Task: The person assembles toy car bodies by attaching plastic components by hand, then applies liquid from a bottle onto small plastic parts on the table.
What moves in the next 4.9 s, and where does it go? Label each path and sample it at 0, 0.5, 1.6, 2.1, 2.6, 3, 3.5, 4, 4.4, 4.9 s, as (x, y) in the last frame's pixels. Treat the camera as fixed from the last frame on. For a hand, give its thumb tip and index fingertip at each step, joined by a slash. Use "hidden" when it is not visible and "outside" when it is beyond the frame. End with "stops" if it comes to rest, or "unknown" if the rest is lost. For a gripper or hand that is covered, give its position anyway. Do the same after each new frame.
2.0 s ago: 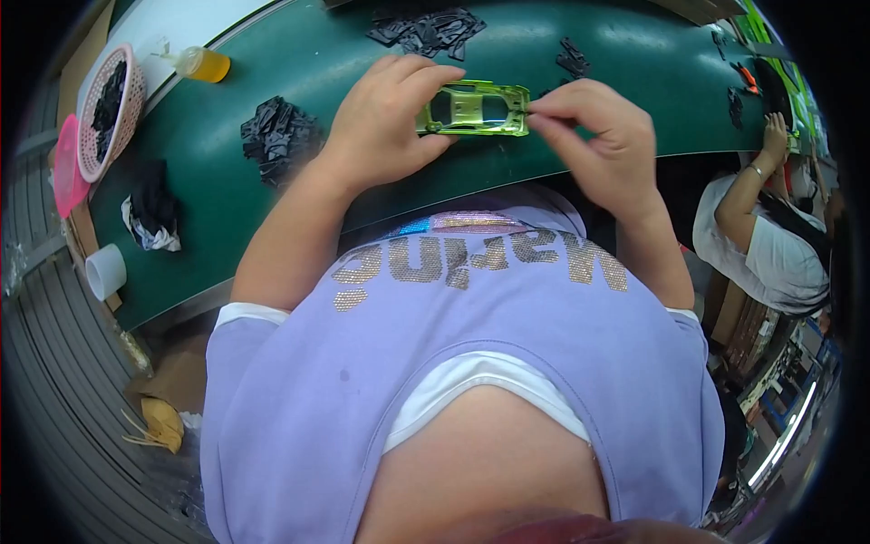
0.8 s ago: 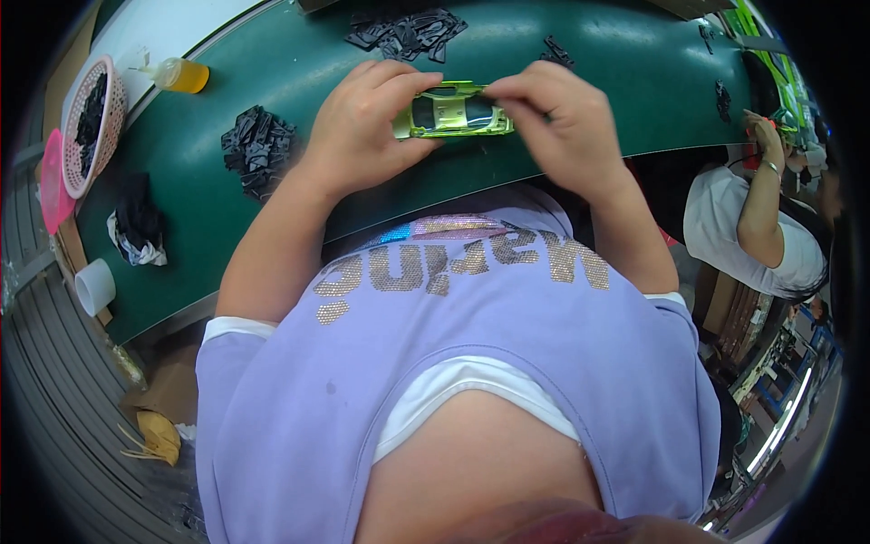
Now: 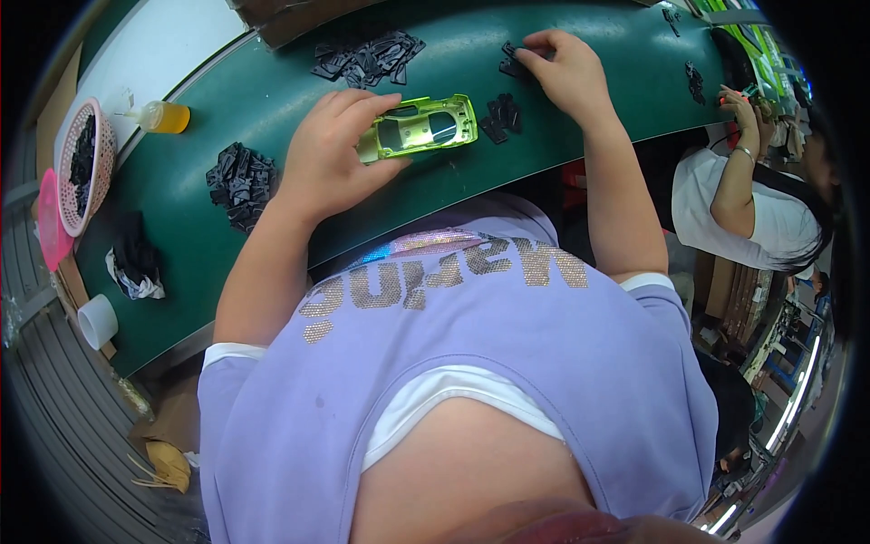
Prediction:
green toy car body: (417, 126) (417, 127) (407, 136) (411, 137) (410, 133) (409, 134) (413, 127) (421, 116) (421, 146) (421, 139)
small black plastic part: (523, 54) (521, 40) (417, 147) (415, 152) hidden hidden hidden hidden hidden hidden
left hand: (394, 155)/(397, 100) (392, 155)/(396, 99) (395, 155)/(410, 104) (402, 157)/(410, 129) (405, 157)/(397, 155) (403, 155)/(398, 155) (413, 157)/(410, 140) (396, 69)/(395, 61) (382, 61)/(397, 81) (369, 80)/(389, 76)
right hand: (524, 53)/(530, 44) (527, 38)/(504, 21) (438, 144)/(432, 140) (445, 145)/(430, 147) (428, 159)/(437, 150) (427, 161)/(434, 153) (454, 140)/(440, 134) (444, 120)/(438, 108) (419, 118)/(418, 97) (419, 90)/(409, 77)

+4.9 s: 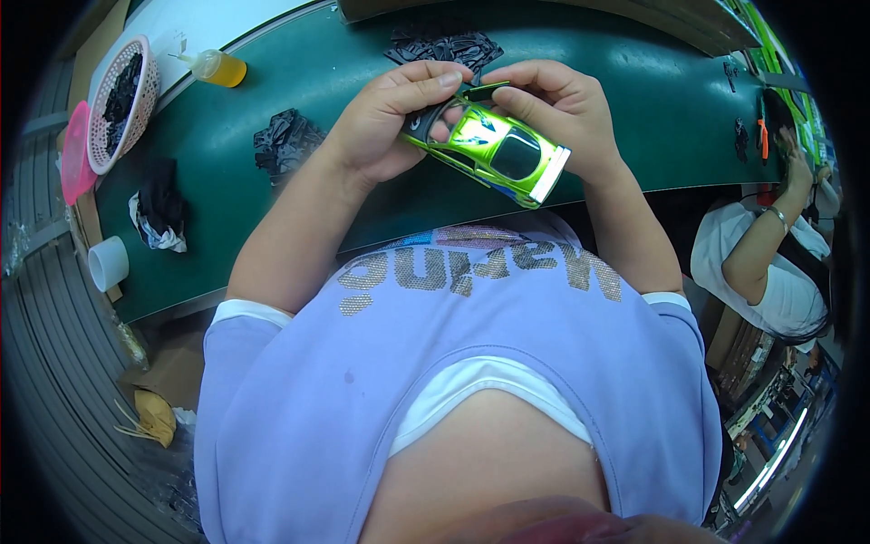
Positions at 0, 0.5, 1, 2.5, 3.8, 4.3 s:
green toy car body: (487, 147) (494, 155) (494, 155) (495, 168) (495, 167) (465, 73)
left hand: (449, 77)/(467, 77) (460, 85)/(483, 86) (460, 87)/(481, 85) (455, 95)/(480, 103) (464, 97)/(483, 104) (406, 45)/(417, 49)
right hand: (494, 99)/(487, 82) (508, 103)/(502, 94) (508, 104)/(507, 98) (507, 120)/(500, 103) (499, 119)/(495, 111) (510, 112)/(484, 84)

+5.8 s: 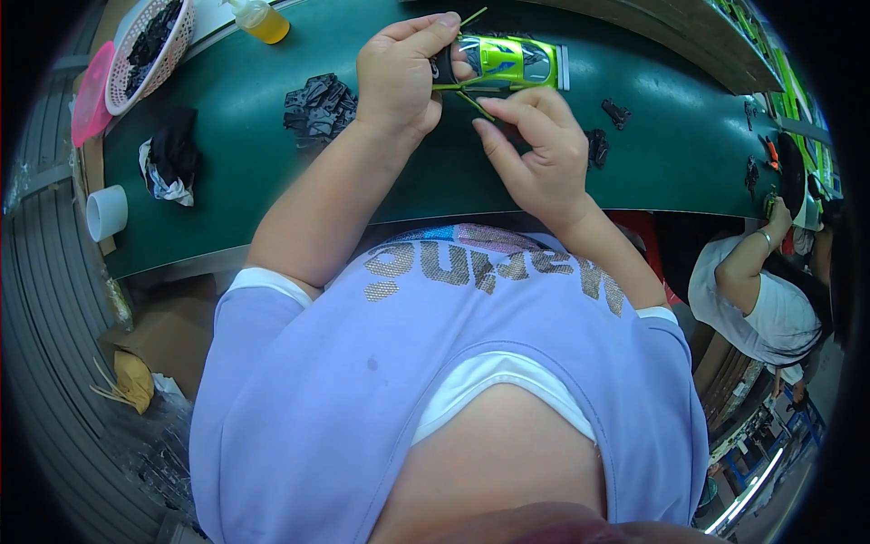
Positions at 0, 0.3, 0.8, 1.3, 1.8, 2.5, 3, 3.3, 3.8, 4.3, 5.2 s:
green toy car body: (498, 64) (504, 69) (504, 68) (527, 81) (527, 84) (505, 60) (511, 69) (511, 75) (492, 103) (553, 70) hidden
left hand: (450, 21)/(456, 20) (448, 25)/(460, 25) (448, 31)/(457, 29) (477, 46)/(489, 29) (476, 42)/(450, 85) (422, 44)/(433, 45) (466, 25)/(468, 58) (460, 26)/(471, 63) (460, 28)/(474, 75) (435, 41)/(466, 41) (449, 58)/(457, 46)
right hand: (484, 128)/(492, 109) (488, 126)/(499, 121) (483, 120)/(484, 104) (508, 108)/(485, 125) (507, 108)/(492, 131) (500, 106)/(493, 114) (510, 120)/(520, 117) (506, 117)/(517, 118) (508, 135)/(505, 72) (609, 98)/(607, 54) unknown

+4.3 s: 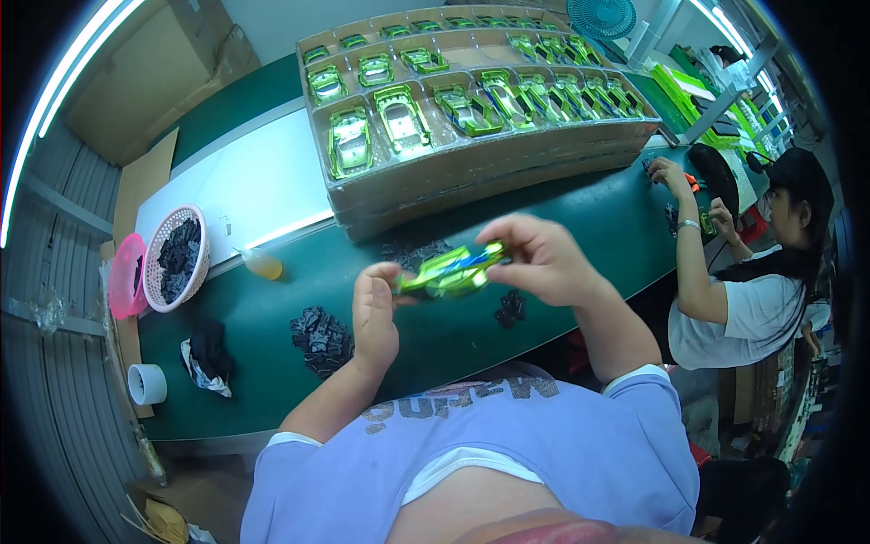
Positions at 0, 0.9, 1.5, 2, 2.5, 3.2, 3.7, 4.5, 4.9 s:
green toy car body: (453, 272) (524, 56) (540, 60) (555, 65) (501, 44) (468, 40) (481, 55) (485, 93) (485, 93)
green toy car body: hidden hidden hidden hidden hidden (355, 47) (340, 74) (363, 171) (363, 171)
cardboard tray of green car bodies: (469, 88) (469, 88) (469, 88) (501, 117) (487, 112) (505, 108) (521, 104) (489, 115) (489, 115)
left hand: (374, 279)/(396, 267) (388, 284)/(394, 270) (368, 211)/(340, 188) (468, 300)/(452, 284) (295, 160)/(261, 133) (554, 341)/(562, 263) (464, 153)/(432, 130) outside unknown
right hand: (492, 276)/(481, 244) (536, 85)/(540, 76) (559, 267)/(562, 245) (531, 171)/(573, 174) (653, 165)/(641, 158) (684, 184)/(677, 187) (623, 249)/(621, 239) (595, 236)/(598, 227) (591, 243)/(596, 234)

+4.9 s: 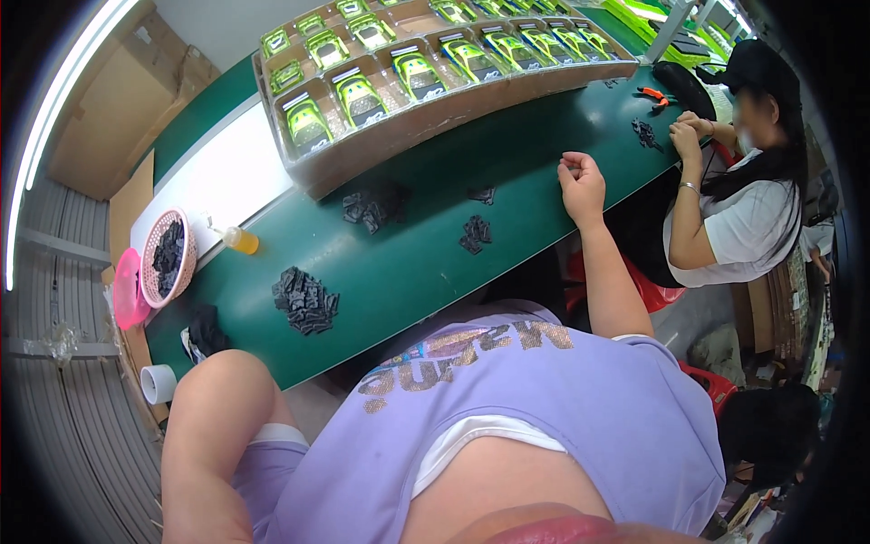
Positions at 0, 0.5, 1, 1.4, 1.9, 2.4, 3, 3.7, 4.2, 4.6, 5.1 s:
green toy car body: (307, 122) (307, 122) (312, 121) (302, 107) (404, 282) (419, 273) (415, 270) (419, 270) (408, 269) (409, 270) (419, 283)
small black plastic part: hidden hidden hidden hidden hidden hidden (502, 228) (484, 237) (435, 251) (454, 229) (423, 264)
right hand: (561, 165)/(566, 156) (396, 122)/(398, 111) (294, 138)/(298, 125) (283, 131)/(309, 105) (431, 286)/(423, 280) (489, 193)/(489, 178) (502, 238)/(496, 215) (484, 240)/(478, 233) (446, 254)/(438, 247) (450, 241)/(446, 225) (434, 268)/(425, 259)

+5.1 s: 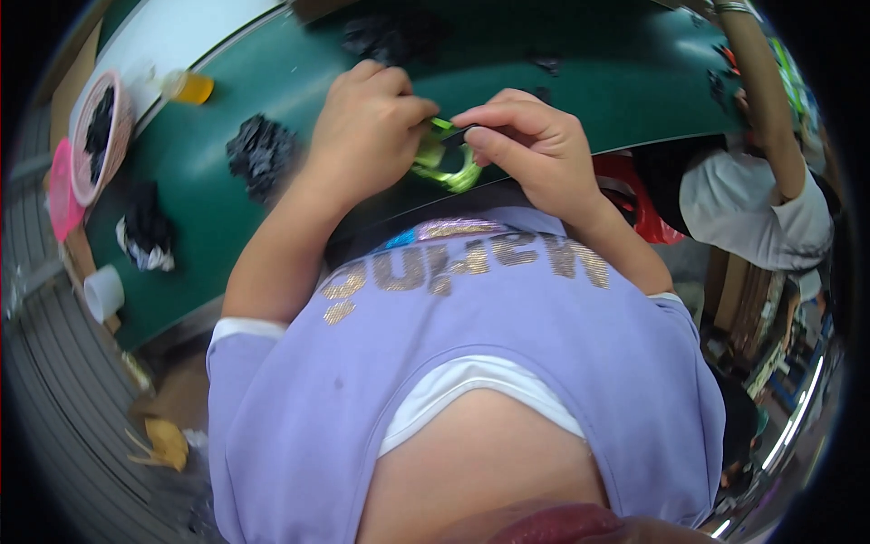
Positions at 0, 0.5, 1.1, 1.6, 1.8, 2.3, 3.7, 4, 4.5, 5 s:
green toy car body: (443, 155) (419, 145) (415, 144) (414, 141) (420, 138) (426, 141) (408, 145) (409, 152) (412, 121) (436, 108)
small black plastic part: (455, 131) (422, 129) (414, 124) (413, 119) hidden hidden hidden hidden hidden hidden
left hand: (414, 121)/(427, 112) (401, 136)/(402, 116) (407, 132)/(404, 114) (404, 125)/(400, 112) (402, 123)/(401, 111) (399, 126)/(400, 121) (395, 129)/(390, 125) (394, 132)/(387, 126) (424, 151)/(418, 88) (412, 143)/(411, 84)
right hand: (472, 139)/(460, 124) (449, 131)/(446, 125) (439, 123)/(435, 117) (433, 106)/(441, 99) (443, 114)/(452, 109) (447, 121)/(444, 114) (433, 130)/(432, 122) (431, 131)/(427, 124) (441, 97)/(443, 91) (541, 67)/(543, 48)

